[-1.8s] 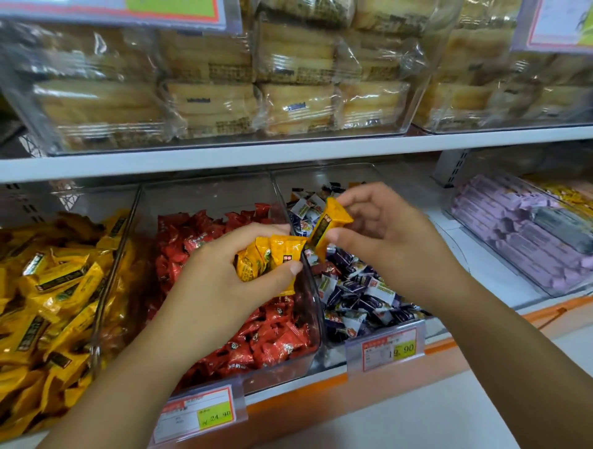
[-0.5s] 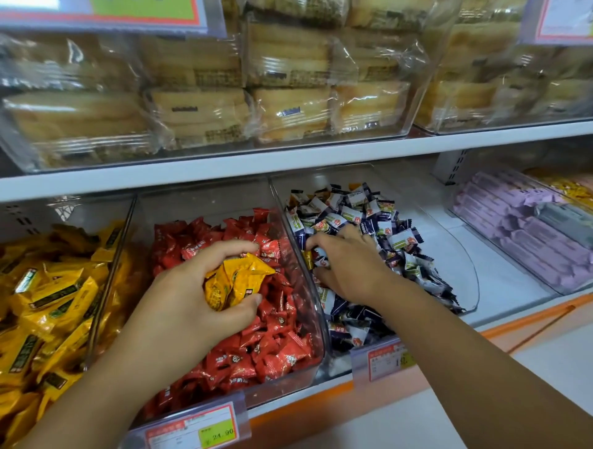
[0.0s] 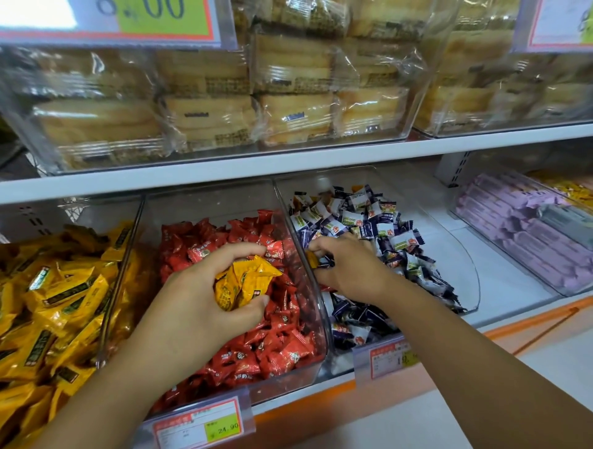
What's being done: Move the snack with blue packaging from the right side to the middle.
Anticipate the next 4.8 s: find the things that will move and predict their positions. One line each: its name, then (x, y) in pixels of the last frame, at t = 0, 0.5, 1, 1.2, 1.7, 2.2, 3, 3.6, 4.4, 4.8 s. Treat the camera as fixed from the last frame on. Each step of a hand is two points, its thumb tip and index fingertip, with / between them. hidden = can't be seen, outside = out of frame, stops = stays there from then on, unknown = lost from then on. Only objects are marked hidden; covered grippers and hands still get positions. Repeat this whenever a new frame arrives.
bunch of yellow snack packets: (243, 281) (262, 271) (242, 274) (192, 288) outside hidden hidden hidden hidden hidden
yellow snack packet: (313, 259) (345, 232) (291, 256) (244, 261) (39, 260) hidden hidden hidden hidden hidden
yellow snack packet: hidden hidden hidden hidden hidden hidden hidden hidden (313, 229) (238, 250)
left hand: (272, 304)/(275, 254) (292, 292)/(291, 246) (283, 301)/(268, 247) (237, 309)/(215, 257) outside outside (317, 276)/(311, 227) (316, 282)/(315, 229) (316, 245)/(320, 220) (255, 265)/(253, 250)
right hand: (305, 269)/(298, 248) (352, 224)/(340, 209) (287, 260)/(286, 234) (242, 266)/(234, 239) (47, 258)/(34, 255) (52, 295)/(31, 269) (320, 252)/(303, 242) (299, 259)/(293, 240) (342, 223)/(331, 209) (323, 271)/(319, 275)

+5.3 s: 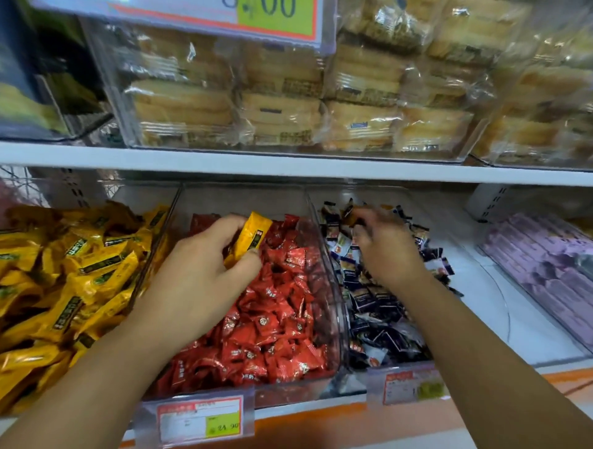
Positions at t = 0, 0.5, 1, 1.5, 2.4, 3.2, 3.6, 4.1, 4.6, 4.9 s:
yellow snack packet: (249, 237) (268, 248) (262, 248) (269, 244) (262, 244) (242, 252) (256, 256) (267, 256) (261, 252) (272, 253)
yellow snack packet: hidden hidden (347, 244) (337, 231) (339, 263) hidden hidden hidden hidden hidden
yellow snack packet: hidden hidden hidden hidden hidden (345, 244) (344, 253) (350, 257) (360, 245) (359, 243)
left hand: (262, 249)/(265, 237) (279, 263)/(279, 256) (276, 266)/(275, 256) (281, 260)/(279, 254) (294, 250)/(287, 246) (279, 276)/(265, 251) (286, 276)/(276, 260) (296, 273)/(289, 253) (309, 276)/(286, 244) (320, 278)/(300, 252)
right hand: (357, 224)/(351, 209) (349, 240)/(335, 232) (356, 232)/(349, 206) (336, 232)/(329, 212) (327, 269)/(327, 242) (333, 245)/(337, 220) (336, 261)/(343, 247) (341, 260)/(337, 246) (355, 252)/(353, 241) (358, 252)/(362, 244)

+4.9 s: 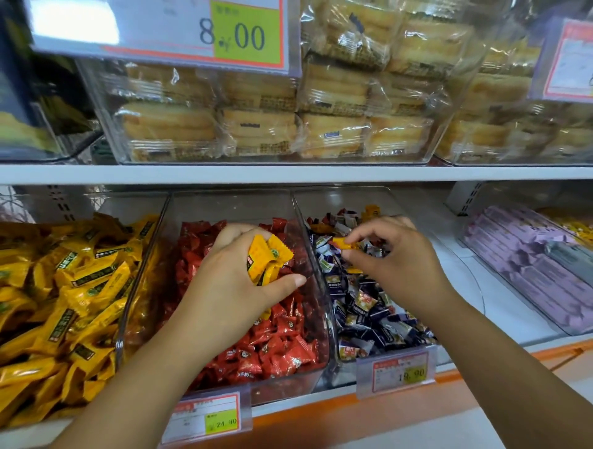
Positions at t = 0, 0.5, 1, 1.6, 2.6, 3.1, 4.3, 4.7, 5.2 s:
yellow snack packet: (259, 256) (255, 258) (235, 287) (247, 271) hidden hidden hidden hidden hidden
yellow snack packet: (343, 243) (276, 253) hidden hidden hidden hidden hidden hidden hidden
yellow snack packet: hidden hidden (325, 231) (294, 255) hidden hidden hidden hidden hidden
yellow snack packet: hidden hidden hidden hidden (347, 244) (347, 244) (347, 244) (349, 239) (351, 230)
left hand: (306, 278)/(286, 254) (294, 287)/(285, 225) (270, 308)/(276, 256) (288, 294)/(280, 253) (87, 273)/(85, 235) (118, 292)/(120, 237) (308, 296)/(304, 237) (340, 292)/(334, 240) (334, 262)/(329, 224)
right hand: (342, 252)/(345, 244) (347, 225)/(333, 215) (321, 238)/(316, 218) (290, 268)/(299, 252) (182, 298)/(160, 270) (234, 290)/(219, 257) (381, 246)/(364, 233) (355, 241)/(349, 220) (356, 217)/(358, 214)

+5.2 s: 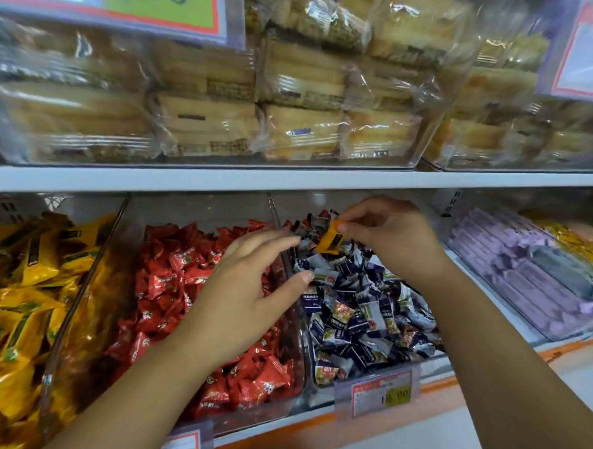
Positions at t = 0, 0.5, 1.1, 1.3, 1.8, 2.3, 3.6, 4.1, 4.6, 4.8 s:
yellow snack packet: (331, 237) (248, 238) (261, 253) (258, 253) (245, 255) (239, 267) hidden hidden hidden hidden
yellow snack packet: hidden hidden hidden hidden (330, 241) (307, 262) (228, 249) (235, 262) (233, 268) (229, 266)
yellow snack packet: (353, 218) (353, 218) (351, 223) (350, 223) (349, 235) (338, 262) (314, 245) (279, 269) hidden hidden
left hand: (310, 276)/(306, 231) (263, 246)/(257, 239) (273, 261)/(275, 249) (269, 262)/(270, 249) (259, 265)/(259, 257) (257, 276)/(260, 259) (246, 244)/(250, 251) (275, 279)/(263, 237) (256, 286)/(253, 234) (253, 280)/(253, 255)
right hand: (337, 222)/(339, 219) (379, 223)/(368, 206) (337, 237)/(336, 214) (336, 234)/(332, 214) (329, 254)/(334, 227) (364, 257)/(333, 237) (314, 253)/(310, 222) (285, 281)/(285, 241) (339, 245)/(330, 224) (329, 246)/(326, 220)

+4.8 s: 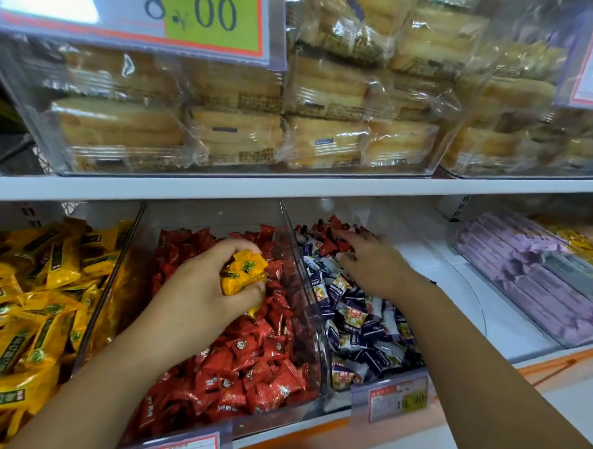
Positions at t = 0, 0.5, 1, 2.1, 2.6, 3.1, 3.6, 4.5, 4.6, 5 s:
yellow snack packet: (244, 270) (224, 269) (245, 276) (42, 255) hidden hidden hidden hidden hidden hidden
red wrapped candy: hidden hidden hidden hidden hidden (346, 258) (360, 252) hidden hidden hidden
red wrapped candy: hidden hidden hidden hidden hidden hidden hidden (332, 233) (328, 234) (343, 247)
left hand: (268, 284)/(267, 260) (251, 280)/(240, 258) (271, 291)/(262, 268) (48, 271)/(37, 231) (61, 273)/(71, 235) (279, 323)/(278, 259) (333, 330)/(326, 260) (332, 359)/(333, 277) stops
right hand: (338, 251)/(335, 225) (321, 245)/(320, 238) (343, 249)/(332, 233) (269, 265)/(251, 249) (251, 267)/(233, 255) (355, 247)/(339, 235) (354, 254)/(354, 252) (331, 238)/(321, 216) (327, 241)/(315, 218) (325, 242)/(332, 239)

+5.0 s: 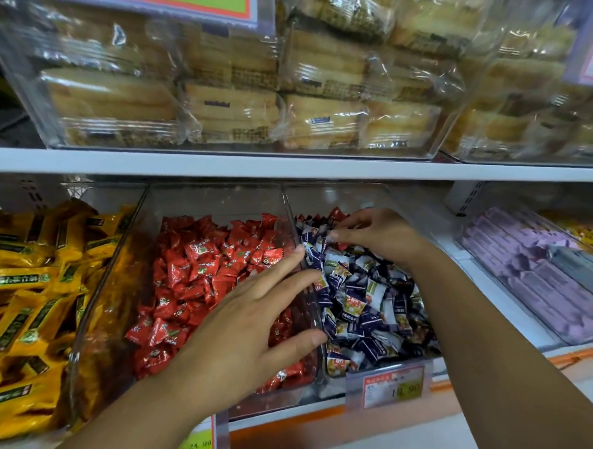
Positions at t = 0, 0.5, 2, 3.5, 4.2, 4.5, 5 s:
red wrapped candy: (345, 235) (264, 233) hidden hidden hidden hidden hidden
red wrapped candy: hidden hidden hidden (347, 228) (320, 224) hidden hidden
right hand: (328, 232)/(335, 229) (326, 183)/(318, 181) (369, 236)/(357, 230) (341, 231)/(341, 227) (327, 214)/(328, 211) (327, 226)/(329, 210) (323, 259)/(325, 228)

